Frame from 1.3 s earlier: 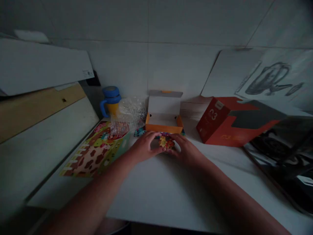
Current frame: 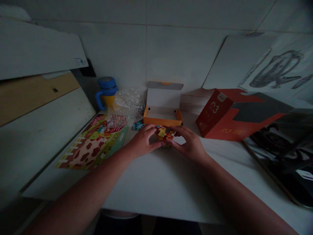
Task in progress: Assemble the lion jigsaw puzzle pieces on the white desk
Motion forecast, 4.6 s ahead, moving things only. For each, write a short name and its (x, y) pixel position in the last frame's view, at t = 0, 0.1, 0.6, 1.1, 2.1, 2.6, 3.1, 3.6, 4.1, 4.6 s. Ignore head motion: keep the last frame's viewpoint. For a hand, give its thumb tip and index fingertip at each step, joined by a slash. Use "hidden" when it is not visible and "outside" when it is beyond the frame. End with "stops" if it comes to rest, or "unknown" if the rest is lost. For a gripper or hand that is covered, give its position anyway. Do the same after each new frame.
puzzle piece with red lion mane: (163, 133) (164, 132) (165, 130) (161, 131) (164, 132) (163, 149) (157, 166) (158, 167) stops
corner puzzle piece with lion cub: hidden hidden hidden (167, 131) (169, 130) (167, 143) (176, 171) (172, 167) stops
left hand: (163, 144)/(161, 131) (163, 143)/(161, 131) (166, 141)/(166, 126) (161, 133)/(161, 128) (165, 136)/(162, 134) (163, 157)/(164, 145) (157, 167)/(150, 164) (157, 169)/(156, 160) (155, 176)/(158, 157) (154, 178)/(156, 160)
right hand: (168, 140)/(168, 128) (168, 140)/(169, 127) (168, 140)/(171, 126) (173, 137)/(169, 129) (173, 133)/(174, 133) (169, 144)/(175, 143) (175, 167)/(175, 164) (172, 164)/(177, 161) (171, 167)/(177, 164) (171, 163)/(177, 163)

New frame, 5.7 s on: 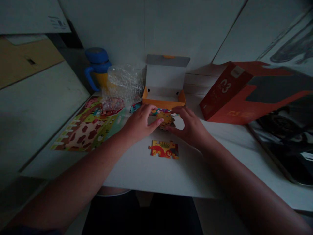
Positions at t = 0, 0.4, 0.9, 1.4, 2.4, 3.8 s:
yellow puzzle piece with green plant: hidden hidden hidden (161, 113) (148, 116) hidden
yellow puzzle piece with small dark markings: (166, 119) (166, 119) (166, 117) (170, 113) (188, 118) hidden
orange and yellow puzzle piece: hidden hidden hidden hidden (165, 121) (160, 116)
left hand: (161, 120)/(158, 112) (163, 125)/(161, 115) (162, 125)/(162, 111) (159, 121)/(159, 106) (155, 116)/(153, 114) (161, 125)/(162, 111)
right hand: (168, 127)/(170, 115) (165, 127)/(167, 112) (166, 126)/(170, 111) (170, 122)/(175, 108) (176, 119)/(177, 111) (170, 128)/(171, 116)

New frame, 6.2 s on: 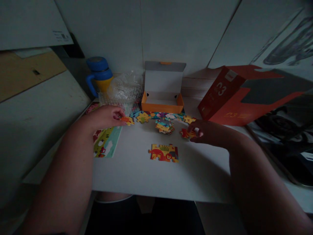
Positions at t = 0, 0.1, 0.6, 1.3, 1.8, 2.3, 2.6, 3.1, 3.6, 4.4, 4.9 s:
yellow puzzle piece with red spikes: (189, 134) (189, 132) (196, 129) (191, 135) (162, 174) (160, 173) (161, 172) (161, 173) stops
left hand: (127, 124)/(123, 118) (126, 123)/(123, 118) (124, 122)/(121, 120) (136, 115)/(133, 118) (146, 127)/(139, 131) (152, 145)/(152, 144) (152, 146)/(149, 146) (152, 147)/(149, 147) stops
right hand: (191, 140)/(189, 133) (190, 138)/(190, 132) (196, 134)/(197, 128) (191, 135)/(192, 138) (160, 172)/(163, 165) (154, 165)/(163, 164) (157, 164)/(163, 163) (162, 161)/(164, 161) (160, 159)/(163, 159) (158, 184)/(158, 166) (162, 165)/(160, 159)

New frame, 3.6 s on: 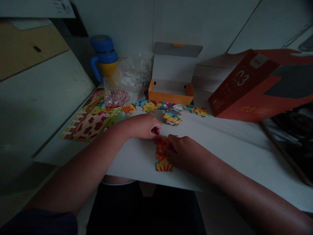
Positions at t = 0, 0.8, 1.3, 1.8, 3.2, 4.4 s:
teal, grey and yellow puzzle piece: (173, 116) (173, 116) (173, 116) (173, 116) (169, 110) (142, 123)
yellow, grey and turquoise puzzle piece: hidden hidden hidden hidden (172, 117) (198, 112)
left hand: (159, 138)/(154, 137) (157, 138)/(155, 138) (159, 138)/(154, 137) (158, 138)/(154, 137) (162, 112)/(160, 116) (144, 118)/(144, 119)
right hand: (166, 149)/(168, 149) (163, 173)/(163, 155) (167, 155)/(165, 149) (166, 154)/(167, 151) (174, 121)/(181, 111) (194, 114)/(202, 106)

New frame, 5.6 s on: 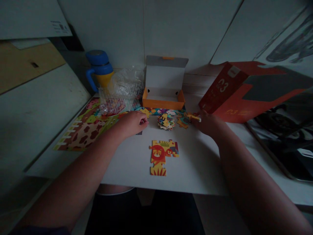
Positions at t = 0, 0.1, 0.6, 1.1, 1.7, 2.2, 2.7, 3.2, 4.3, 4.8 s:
yellow puzzle piece with small dark markings: (195, 118) (193, 116) (193, 117) (159, 126) (144, 147) (145, 147) (144, 149) (144, 150) (144, 147) (144, 147)
left hand: (146, 123)/(145, 125) (146, 123)/(145, 125) (147, 122)/(146, 124) (160, 121)/(159, 118) (149, 142)/(150, 141) (150, 141)/(151, 140) (150, 145)/(151, 141) (150, 149)/(151, 142) (156, 128)/(155, 122) (159, 130)/(159, 119)
right hand: (192, 119)/(197, 113) (191, 118)/(196, 114) (196, 112)/(201, 112) (166, 130)/(170, 128) (163, 149)/(169, 151) (163, 150)/(169, 152) (163, 149)/(168, 152) (164, 149)/(167, 151) (168, 129)/(170, 117) (167, 129)/(169, 117)

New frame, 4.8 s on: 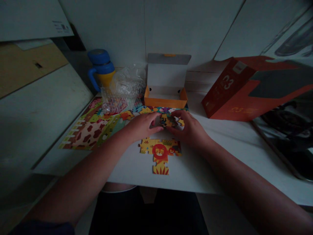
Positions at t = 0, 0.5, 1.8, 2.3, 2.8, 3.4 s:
yellow and dark patterned puzzle piece: (166, 120) (166, 120) (155, 108) (117, 125) hidden hidden
olive green puzzle piece: hidden hidden (192, 107) (209, 132) hidden hidden
left hand: (161, 129)/(161, 118) (161, 127)/(161, 119) (150, 107)/(150, 106) (125, 119)/(124, 118) unknown
right hand: (169, 128)/(172, 116) (170, 128)/(176, 115) (197, 104)/(200, 101) (200, 124)/(203, 128) (173, 124)/(177, 112) (175, 122)/(181, 111)

